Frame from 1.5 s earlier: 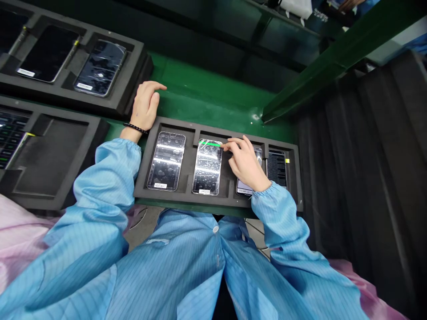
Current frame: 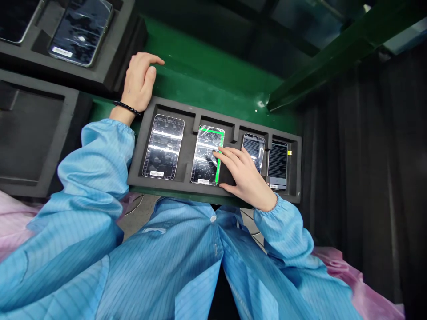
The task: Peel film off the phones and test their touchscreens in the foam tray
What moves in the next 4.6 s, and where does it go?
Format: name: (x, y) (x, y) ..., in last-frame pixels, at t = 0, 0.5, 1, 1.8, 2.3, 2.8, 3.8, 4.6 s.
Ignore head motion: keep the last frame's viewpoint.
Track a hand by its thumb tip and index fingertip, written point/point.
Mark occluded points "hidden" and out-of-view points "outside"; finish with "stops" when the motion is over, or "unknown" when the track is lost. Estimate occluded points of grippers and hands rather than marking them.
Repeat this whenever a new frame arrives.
left hand: (154, 66)/(167, 64) (158, 68)/(168, 65) (156, 66)/(167, 64) (154, 66)/(167, 66) (154, 66)/(167, 65) (154, 66)/(167, 65) (157, 66)/(169, 66) (162, 78)/(172, 85)
right hand: (223, 181)/(213, 153) (221, 172)/(214, 143) (212, 144)/(201, 132) (207, 185)/(193, 177) (212, 187)/(195, 179) (223, 189)/(209, 184) (236, 189)/(219, 183) (224, 188)/(206, 184)

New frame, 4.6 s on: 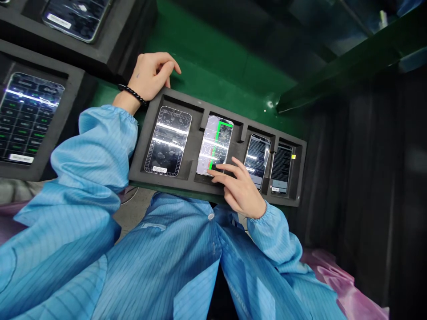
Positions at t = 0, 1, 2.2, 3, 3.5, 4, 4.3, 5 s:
right hand: (228, 188)/(211, 183) (239, 189)/(226, 189) (241, 173)/(225, 165) (234, 159)/(218, 146) (216, 191)/(198, 187) (221, 137)/(208, 127) (222, 142)/(208, 128) (232, 179)/(216, 169)

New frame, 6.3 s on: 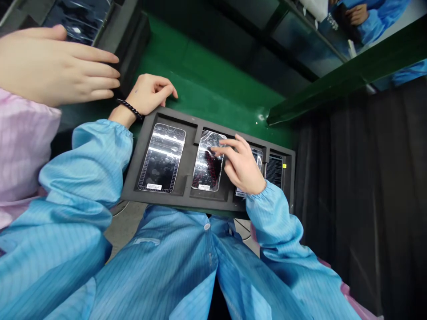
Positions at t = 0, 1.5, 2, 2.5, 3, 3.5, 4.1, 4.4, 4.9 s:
right hand: (229, 164)/(212, 155) (227, 188)/(210, 180) (236, 163)/(225, 150) (234, 155)/(223, 144) (235, 164)/(222, 153) (231, 203)/(219, 203) (227, 189)/(213, 188) (226, 182)/(212, 179) (222, 170)/(207, 164)

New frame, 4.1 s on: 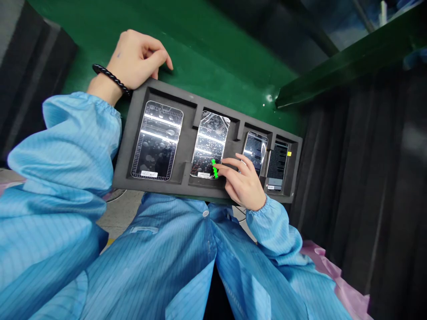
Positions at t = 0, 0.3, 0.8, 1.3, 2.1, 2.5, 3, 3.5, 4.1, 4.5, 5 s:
right hand: (230, 177)/(214, 176) (228, 170)/(213, 166) (225, 157)/(208, 150) (215, 134)/(203, 126) (224, 171)/(209, 170) (210, 187)/(196, 187) (215, 177)/(199, 176) (219, 182)/(203, 182) (238, 139)/(227, 127) (237, 141)/(224, 129) (236, 146)/(221, 132)

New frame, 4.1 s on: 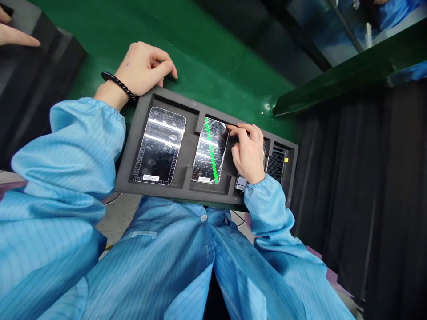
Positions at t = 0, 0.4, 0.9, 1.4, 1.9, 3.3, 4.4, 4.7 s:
left hand: (170, 67)/(177, 79) (171, 67)/(177, 79) (171, 68)/(178, 78) (171, 67)/(178, 79) (170, 67)/(179, 78) (171, 66)/(174, 78) (190, 79)/(182, 84) (234, 98)/(216, 109)
right hand: (238, 145)/(227, 134) (237, 147)/(224, 136) (236, 152)/(222, 139) (234, 159)/(217, 146) (227, 171)/(210, 162) (234, 154)/(221, 138) unknown

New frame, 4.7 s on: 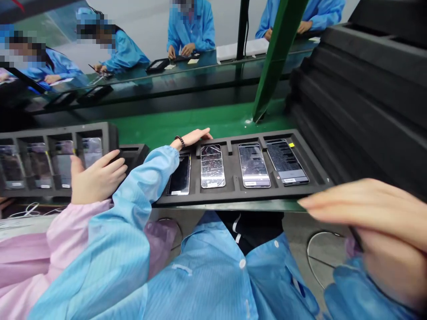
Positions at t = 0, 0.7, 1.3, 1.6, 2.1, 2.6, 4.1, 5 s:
clear protective screen film with white label: (213, 165) (212, 172) (202, 172) (188, 171) (171, 153) (156, 138) (169, 143) (203, 145)
left hand: (210, 130)/(209, 143) (217, 150)/(216, 145) (193, 153)/(191, 156) (180, 152)/(177, 155) (159, 143)/(161, 141) (157, 129)/(156, 132) (178, 127)/(176, 128) (204, 140)/(205, 148)

